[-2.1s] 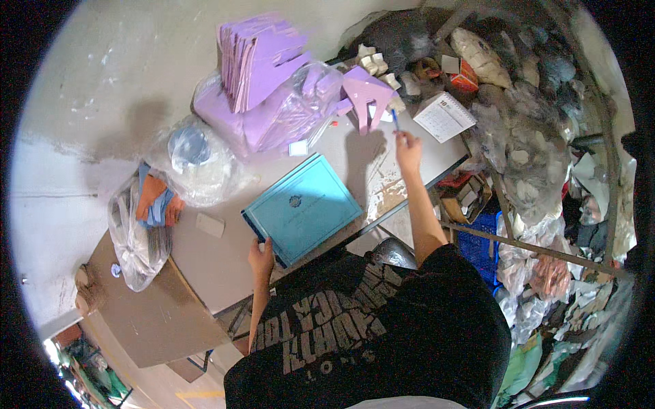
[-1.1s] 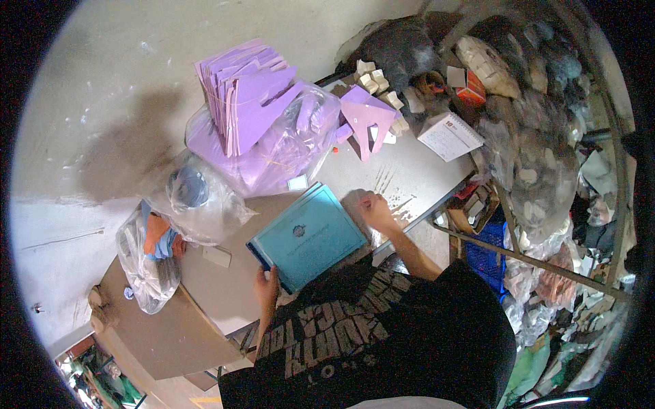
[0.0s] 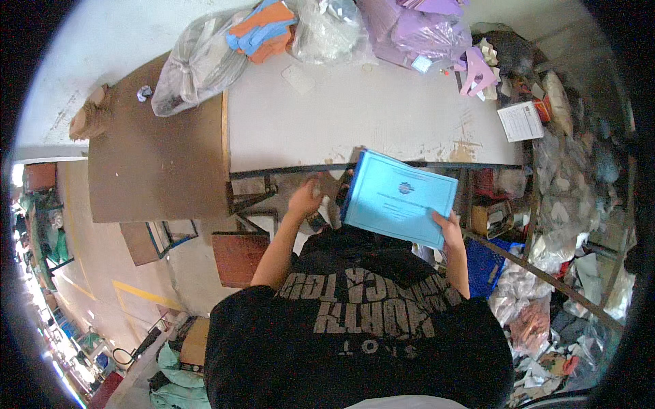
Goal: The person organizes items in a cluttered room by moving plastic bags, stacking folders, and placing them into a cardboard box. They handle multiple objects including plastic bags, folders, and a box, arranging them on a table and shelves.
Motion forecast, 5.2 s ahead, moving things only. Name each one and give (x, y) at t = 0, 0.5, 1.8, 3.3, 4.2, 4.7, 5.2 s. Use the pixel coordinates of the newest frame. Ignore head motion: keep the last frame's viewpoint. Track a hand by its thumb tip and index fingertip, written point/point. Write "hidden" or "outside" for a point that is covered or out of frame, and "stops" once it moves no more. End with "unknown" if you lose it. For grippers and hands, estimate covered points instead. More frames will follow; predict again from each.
stack of blue folders: (401, 199) (428, 246) (315, 203) (347, 206) (318, 235) (278, 245) (272, 247)
blue folder: hidden hidden (369, 184) (369, 184) (369, 184) (355, 185) (346, 186)
wooden desk drawer: hidden (360, 167) (350, 189) stops
crumpled whitish rag: hidden hidden (283, 230) (301, 244) hidden hidden hidden
left hand: (323, 194)/(318, 175) (303, 190)/(304, 166) (275, 209)/(279, 210) (309, 214)/(315, 216) (284, 241)/(285, 235) (245, 263)/(239, 253) (242, 268)/(238, 258)
right hand: (433, 213)/(434, 204) (447, 270)/(451, 262) (345, 213)/(347, 205) (341, 237)/(337, 231) (404, 181)/(423, 175) (348, 180)/(371, 172) (353, 183)/(365, 179)

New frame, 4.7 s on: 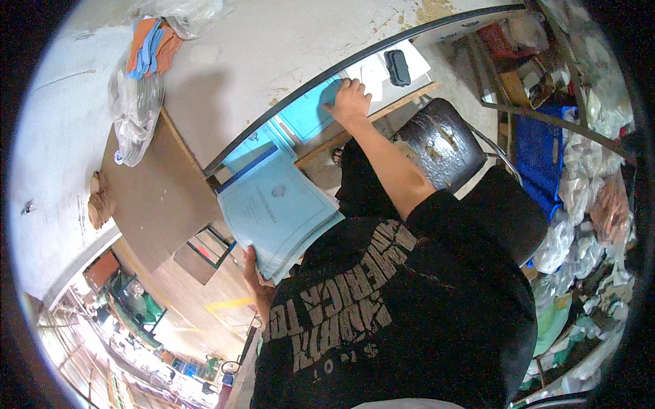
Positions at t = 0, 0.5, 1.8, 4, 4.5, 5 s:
stack of blue folders: (278, 213) (273, 217) (260, 177) (279, 171) (272, 172) (286, 169)
blue folder: (312, 110) (309, 116) (305, 177) hidden hidden hidden
crumpled whitish rag: hidden hidden (276, 223) (261, 211) (259, 211) (267, 212)
left hand: (247, 248)/(247, 238) (247, 254)/(249, 243) (267, 199)/(269, 189) (249, 183)/(247, 183) (250, 182)/(249, 189) (260, 182)/(269, 192)
right hand: (326, 106)/(348, 85) (336, 107)/(348, 95) (353, 154)/(346, 144) (284, 160)/(298, 145) (279, 161)/(290, 151) (294, 148)/(298, 134)

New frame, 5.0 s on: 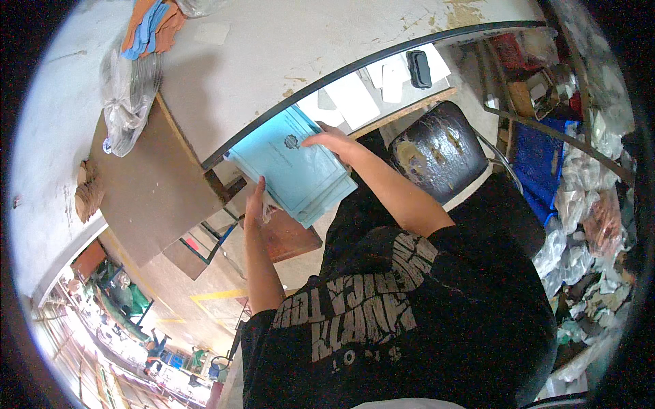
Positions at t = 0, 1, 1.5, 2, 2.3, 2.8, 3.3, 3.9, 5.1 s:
stack of blue folders: (292, 166) (276, 163) (275, 159) (267, 149) (277, 160) (288, 179) (279, 221) (321, 38) (348, 16)
crumpled whitish rag: (268, 210) (247, 198) (289, 206) (267, 192) (266, 217) hidden hidden (217, 169) (312, 177)
left hand: (262, 177)/(270, 188) (236, 176)/(247, 175) (262, 195)/(281, 179) (248, 179)/(261, 167) (246, 212)/(260, 199) (272, 209)/(282, 207) (275, 267)/(286, 257) (195, 152)/(199, 136) (298, 164)/(301, 165)
right hand: (304, 145)/(306, 128) (284, 136)/(294, 126) (277, 135)/(292, 121) (272, 136)/(292, 114) (293, 162)/(294, 147) (306, 191)/(307, 179) (305, 260)/(312, 227) (362, 85)/(364, 67) (405, 110)/(409, 115)

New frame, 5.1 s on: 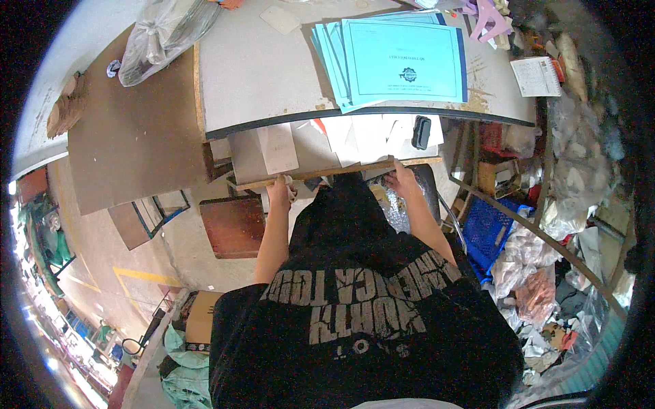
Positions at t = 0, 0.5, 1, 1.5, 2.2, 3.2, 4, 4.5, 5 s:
crumpled whitish rag: (291, 188) (289, 198) hidden hidden hidden (309, 185) hidden hidden hidden
bunch of white paper slips: (358, 139) (358, 139) (358, 139) (352, 138) (339, 136) (314, 140) (263, 155) (271, 148) (263, 154)
left hand: (283, 172)/(284, 174) (281, 178)/(282, 182) (286, 174)/(257, 168) (270, 175)/(248, 168) (261, 166)/(249, 160) (315, 163)/(299, 153) (252, 161)/(235, 153) (280, 159)/(271, 158) (260, 157)/(238, 155)
right hand: (393, 159)/(392, 164) (386, 168)/(385, 165) (372, 169)/(394, 158) (353, 167)/(383, 152) (335, 154)/(363, 142) (317, 154)/(326, 141) (380, 156)/(385, 148) (334, 144)/(342, 137) (376, 123)/(407, 125)

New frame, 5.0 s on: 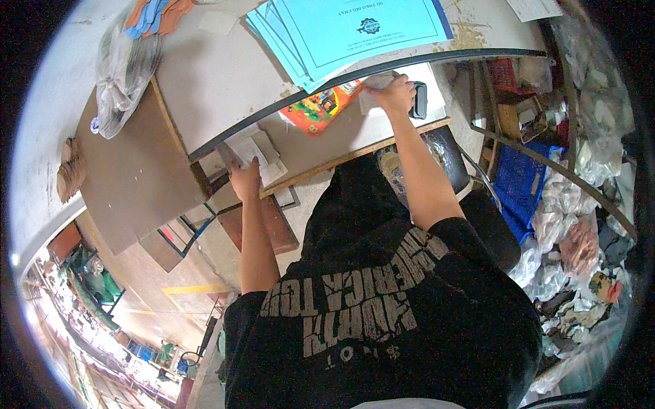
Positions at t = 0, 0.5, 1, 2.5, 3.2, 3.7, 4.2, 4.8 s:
orange picture booklet: (321, 108) (321, 108) (321, 108) (321, 108) (321, 108) (295, 114) (328, 115) (355, 102)
crumpled whitish rag: hidden hidden (287, 191) hidden hidden (261, 191) hidden hidden
stack of white paper sheets: (383, 87) (373, 104) (365, 142) (245, 156) (244, 159) (247, 156) (246, 160) (248, 154)
white paper sheet: hidden (409, 84) (409, 84) (351, 101) (252, 151) (255, 151) hidden hidden
left hand: (255, 158)/(235, 161) (256, 159)/(236, 161) (279, 164)/(280, 159) (267, 161)/(224, 154) (254, 163)/(232, 153) (255, 169)/(250, 166) (264, 166)/(230, 166) (272, 158)/(235, 149)
right hand: (365, 89)/(401, 82) (371, 97)/(386, 90) (375, 168)/(380, 157) (387, 97)/(388, 98) (281, 143)/(288, 138) (296, 137)/(299, 117) (348, 139)/(340, 114) (361, 132)/(363, 104)

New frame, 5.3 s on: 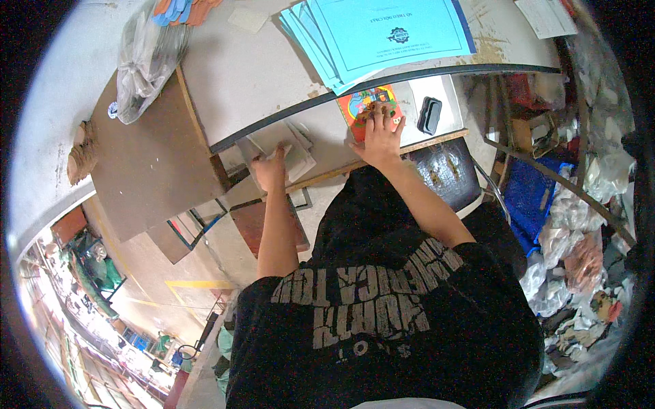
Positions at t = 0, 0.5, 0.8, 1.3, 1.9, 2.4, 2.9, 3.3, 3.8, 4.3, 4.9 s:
stack of blue folders: (382, 36) (382, 36) (382, 36) (382, 36) (382, 36) (382, 36) (382, 36) (377, 37) (370, 36) (369, 30) (365, 38)
wooden desk drawer: (346, 131) (346, 131) (346, 131) (346, 131) (350, 132) (343, 117) (357, 110) hidden hidden hidden hidden
orange picture booklet: (369, 111) (355, 116) (314, 128) (298, 135) (303, 135) hidden hidden hidden hidden hidden hidden
crumpled whitish rag: hidden (280, 167) (281, 172) (289, 181) (298, 190) (283, 163) (289, 140) (300, 110) (350, 71) (340, 56) (336, 77)
stack of white paper sheets: (278, 149) (284, 151) (275, 155) (271, 152) (263, 151) (263, 151) hidden hidden hidden hidden hidden
left hand: (281, 145)/(254, 156) (275, 152)/(274, 151) (279, 160)/(275, 155) (270, 153)/(250, 147) (289, 179)/(297, 177) (270, 147)/(280, 143) (297, 137)/(294, 134) (292, 101)/(288, 98) (344, 61)/(307, 65) (337, 42)/(331, 51) (341, 54)/(325, 59)
right hand: (358, 145)/(373, 114) (368, 141)/(375, 112) (328, 154)/(327, 129) (314, 159)/(310, 137) (412, 156)/(410, 157) (410, 120)/(404, 111) (396, 105)/(390, 106) (456, 20)/(467, 20) outside outside (431, 16)/outside

